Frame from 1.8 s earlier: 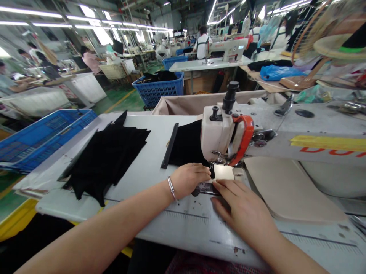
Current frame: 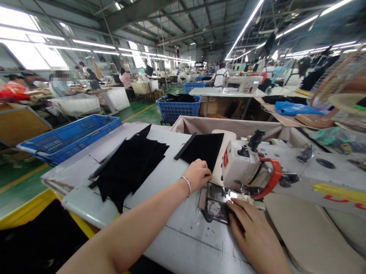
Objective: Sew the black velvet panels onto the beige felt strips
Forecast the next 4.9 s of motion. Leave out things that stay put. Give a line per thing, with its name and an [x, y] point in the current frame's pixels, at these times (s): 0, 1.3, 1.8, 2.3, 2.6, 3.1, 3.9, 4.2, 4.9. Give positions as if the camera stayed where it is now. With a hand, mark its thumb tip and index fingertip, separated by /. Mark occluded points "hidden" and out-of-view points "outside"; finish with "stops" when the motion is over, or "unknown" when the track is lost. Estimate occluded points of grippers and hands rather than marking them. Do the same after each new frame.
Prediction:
beige felt strip: [309, 232] outside [231, 259] [225, 246] [224, 237] [223, 254] outside outside outside
black velvet panel with zipper: [130, 166] [130, 166] [130, 166] [130, 164] [131, 158] [170, 237] [183, 253] [194, 254] [197, 253]
left hand: [213, 178]/[211, 178] [225, 247]/[238, 231] [224, 217]/[233, 208] [167, 178]/[171, 169] [139, 167]/[140, 162] [196, 196]/[196, 185] [219, 200]/[219, 199] [220, 195]/[220, 195] [224, 208]/[230, 204]

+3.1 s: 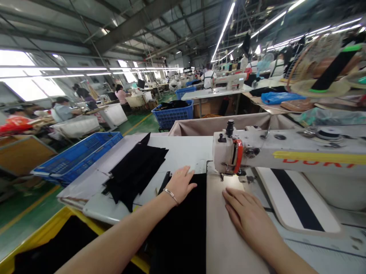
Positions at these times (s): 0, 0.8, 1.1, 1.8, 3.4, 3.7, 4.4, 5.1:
beige felt strip: [226, 228] [241, 242] [245, 241] [246, 240] [241, 216] [238, 200] [235, 185] [232, 182]
black velvet panel with zipper: [180, 225] [194, 231] [203, 231] [206, 227] [202, 200] [202, 188] [201, 165] [199, 154]
left hand: [197, 185]/[196, 177] [216, 184]/[216, 184] [218, 181]/[218, 181] [221, 190]/[226, 186] [227, 249]/[235, 237] [224, 238]/[233, 235] [220, 199]/[227, 198] [218, 181]/[222, 181]

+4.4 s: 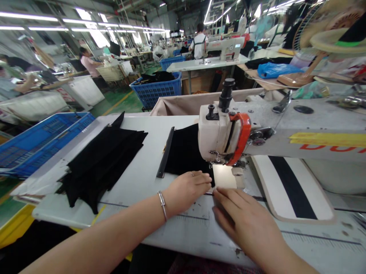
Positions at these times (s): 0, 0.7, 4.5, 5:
black velvet panel with zipper: [184, 153] [183, 138] hidden hidden
black velvet panel with zipper: [97, 141] [97, 141] [100, 142] [50, 111]
left hand: [206, 192]/[214, 189] [204, 169]/[209, 169] [86, 147]/[82, 146] [40, 126]/[35, 125]
right hand: [219, 208]/[214, 194] [215, 187]/[212, 171] unknown

